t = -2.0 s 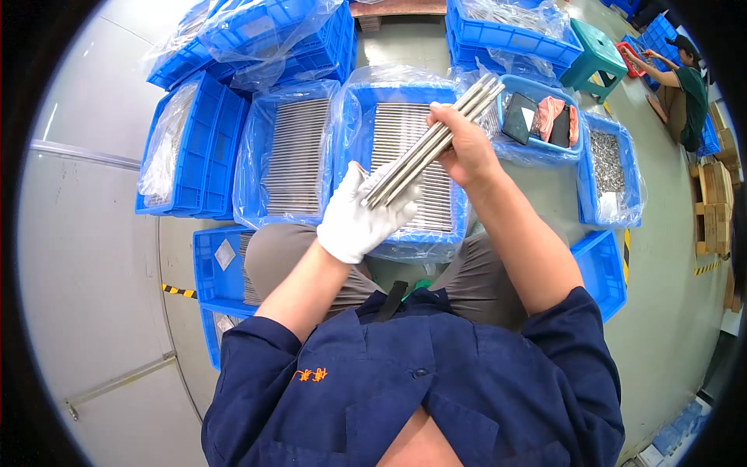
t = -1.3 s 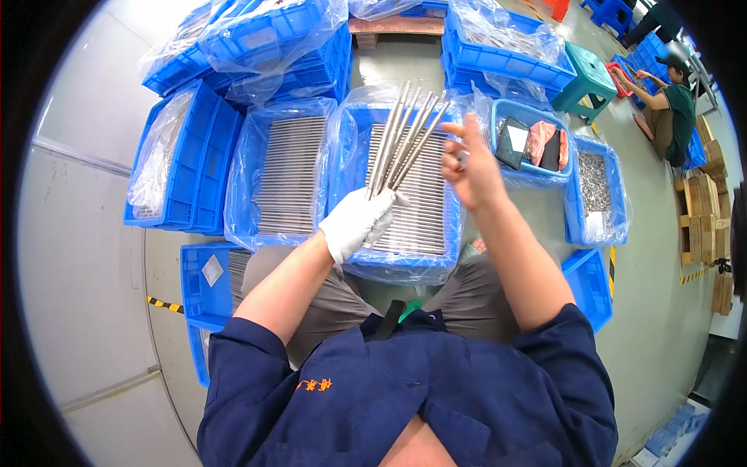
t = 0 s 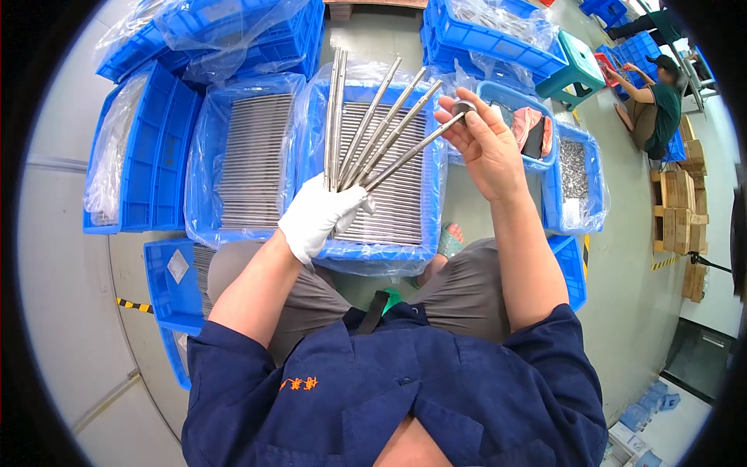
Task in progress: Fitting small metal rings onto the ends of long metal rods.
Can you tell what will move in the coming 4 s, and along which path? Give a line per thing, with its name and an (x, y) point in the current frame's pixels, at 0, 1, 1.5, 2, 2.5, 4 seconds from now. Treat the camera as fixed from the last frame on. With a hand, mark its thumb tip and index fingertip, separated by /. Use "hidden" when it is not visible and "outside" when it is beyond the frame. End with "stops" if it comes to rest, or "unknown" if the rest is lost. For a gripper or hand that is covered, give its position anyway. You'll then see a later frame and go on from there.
bundle of long steel rods: (368, 132) (378, 141) (384, 152) (389, 161) (392, 162) (415, 217)
small metal ring: (463, 111) (474, 132) (474, 127) (478, 137) (464, 145) (461, 131)
left hand: (363, 188)/(365, 194) (358, 193)/(355, 202) (363, 199)/(355, 215) (364, 206)/(359, 213) (367, 207)/(361, 212) (373, 225)/(363, 246)
right hand: (469, 112)/(454, 92) (473, 146)/(458, 114) (475, 134)/(463, 112) (479, 145)/(463, 124) (460, 153)/(452, 136) (463, 137)/(446, 121)

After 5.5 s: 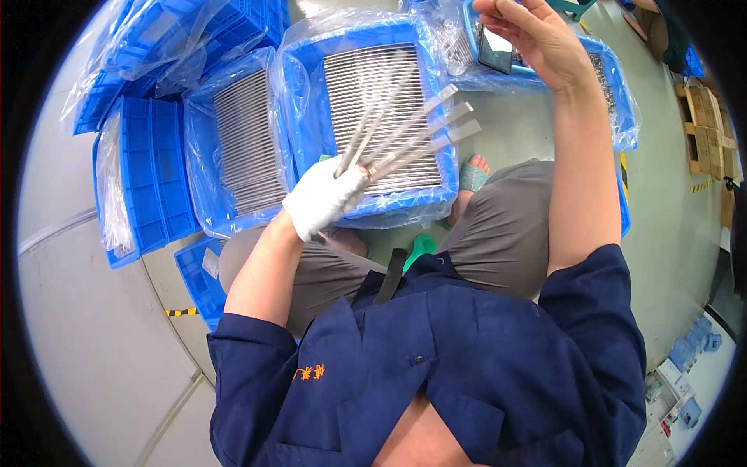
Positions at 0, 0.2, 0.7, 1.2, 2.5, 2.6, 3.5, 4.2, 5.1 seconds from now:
bundle of long steel rods: (391, 134) (347, 126) (381, 179) (392, 183) (393, 181) hidden hidden hidden hidden
light green paper tag: (324, 158) (324, 158) (324, 158) (324, 158) (324, 158) (324, 158) (329, 167) (328, 165) (330, 177)
left hand: (369, 170)/(365, 183) (345, 171)/(337, 171) (347, 182)/(350, 177) (376, 191)/(376, 176) (391, 162)/(395, 160) (399, 162)/(401, 161) (348, 164)/(334, 169) (339, 159)/(331, 167) (225, 181)/(221, 171)
right hand: (495, 11)/outside (429, 17)/(425, 5) (436, 24)/(428, 8) unknown

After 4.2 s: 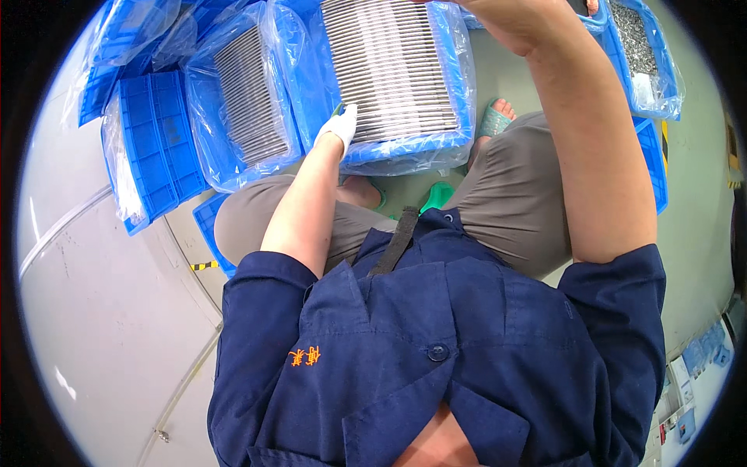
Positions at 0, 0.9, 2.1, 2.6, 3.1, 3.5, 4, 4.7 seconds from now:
bundle of long steel rods: hidden hidden hidden (267, 123) (281, 131) (252, 138) (342, 130) (376, 45)
small metal ring: hidden (365, 461) (294, 152) (285, 156) (291, 168) (313, 110) hidden hidden
left hand: (350, 103)/(345, 111) (226, 135)/(223, 126) (263, 140)/(254, 111) (260, 139)/(253, 111) (261, 140)/(264, 136) (242, 152)/(239, 149) (363, 172)/(378, 175) (314, 90)/(383, 95)
right hand: outside outside (333, 192)/(258, 156) (317, 192)/(256, 160) (318, 207)/(268, 168) (313, 130)/(306, 109) (302, 108)/(297, 105) (340, 4)/(349, 13)

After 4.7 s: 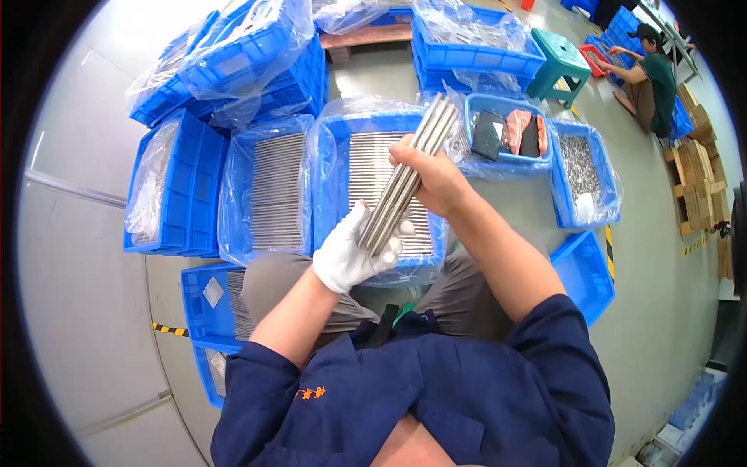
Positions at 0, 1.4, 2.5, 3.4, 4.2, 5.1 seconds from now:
bundle of long steel rods: (406, 177) (363, 155) (371, 165) (391, 191) (399, 197) (403, 210)
small metal ring: hidden (427, 128) (465, 126) (448, 131) (456, 134) (447, 150)
left hand: (364, 195)/(401, 210) (364, 196)/(365, 207) (358, 211)/(357, 226) (365, 215)/(362, 233) (367, 219)/(375, 231) (378, 233)/(372, 247)
right hand: (396, 148)/(398, 154) (424, 136)/(418, 113) (462, 133)/(453, 116) (443, 135)/(437, 126) (451, 143)/(441, 130) (447, 164)/(433, 142)

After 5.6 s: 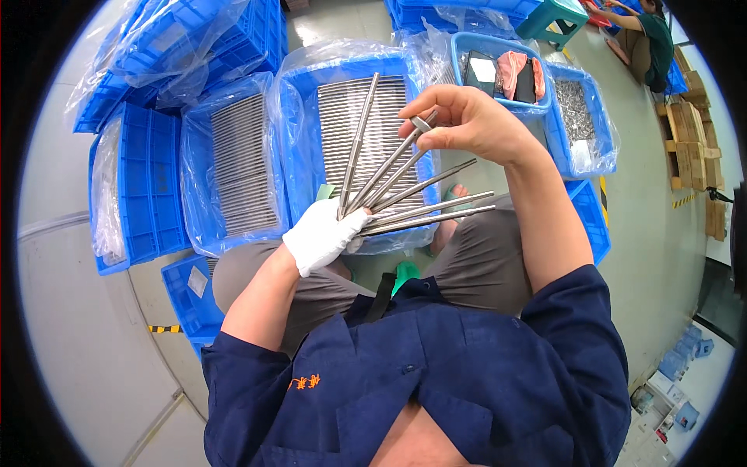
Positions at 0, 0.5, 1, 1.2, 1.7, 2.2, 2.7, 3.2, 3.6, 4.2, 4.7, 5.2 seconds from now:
bundle of long steel rods: (392, 181) (422, 209) (422, 212) (379, 190) (358, 170) (377, 183) (380, 178) hidden hidden hidden hidden hidden
small metal ring: (421, 125) (447, 105) (443, 115) hidden hidden hidden hidden (435, 78) (431, 87) (425, 103) (385, 127) (366, 134)
light green paper tag: (324, 193) (324, 193) (324, 193) (324, 193) (324, 193) (324, 193) (324, 193) (324, 193) (319, 201) (309, 212) stops
left hand: (372, 211)/(364, 226) (391, 236)/(391, 232) (392, 239)/(390, 230) (372, 233)/(374, 209) (330, 171)/(327, 169) (364, 186)/(369, 161) (374, 180)/(378, 168) (395, 185)/(395, 181) (307, 195)/(305, 195) (253, 153)/(244, 138) (231, 178)/(236, 154) (234, 180)/(238, 166)
right hand: (420, 144)/(401, 119) (449, 119)/(425, 96) (442, 133)/(422, 110) (475, 43)/(470, 37) (475, 50)/(465, 37) (479, 67)/(452, 38) (442, 74)/(427, 57) (420, 85)/(409, 65) (419, 84)/(403, 66) (431, 111)/(400, 82) (384, 137)/(380, 115) (366, 145)/(362, 122)

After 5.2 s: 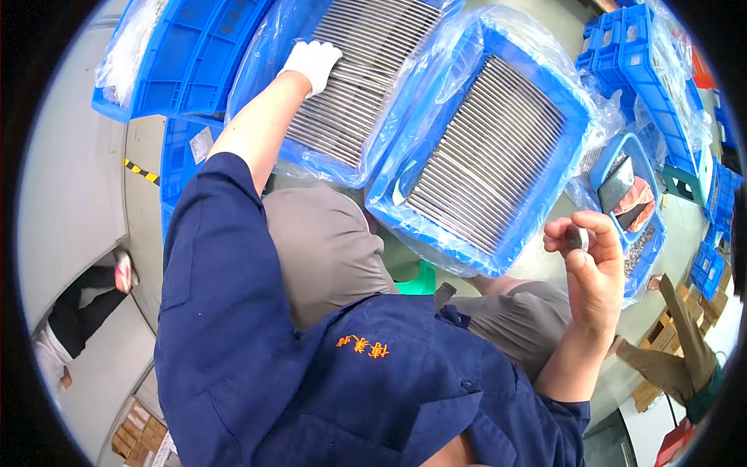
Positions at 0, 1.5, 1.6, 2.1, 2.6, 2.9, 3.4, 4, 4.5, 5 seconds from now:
bundle of long steel rods: (347, 75) (582, 255) (592, 247) (579, 223) (558, 180) (555, 173) (558, 181) (557, 192) (551, 188) (546, 191)
small metal ring: (575, 239) hidden hidden hidden hidden (645, 218) (646, 240) (646, 269) (616, 269) (626, 255)
left hand: (320, 68)/(335, 56) (555, 252)/(562, 264) (536, 198)/(563, 231) (545, 272)/(531, 280) (527, 227)/(516, 228) (514, 230)/(503, 234) (523, 241)/(507, 247) (511, 240)/(486, 248) (499, 239)/(483, 237) (492, 240)/(482, 227)
right hand: (571, 258)/(575, 214) (616, 222)/(605, 219) (627, 224)/(618, 222) (586, 207)/(566, 189) (549, 236)/(535, 206) (648, 223)/(648, 192) (633, 232)/(645, 203) (636, 283)/(650, 242) (603, 283)/(621, 248) (617, 266)/(620, 230)

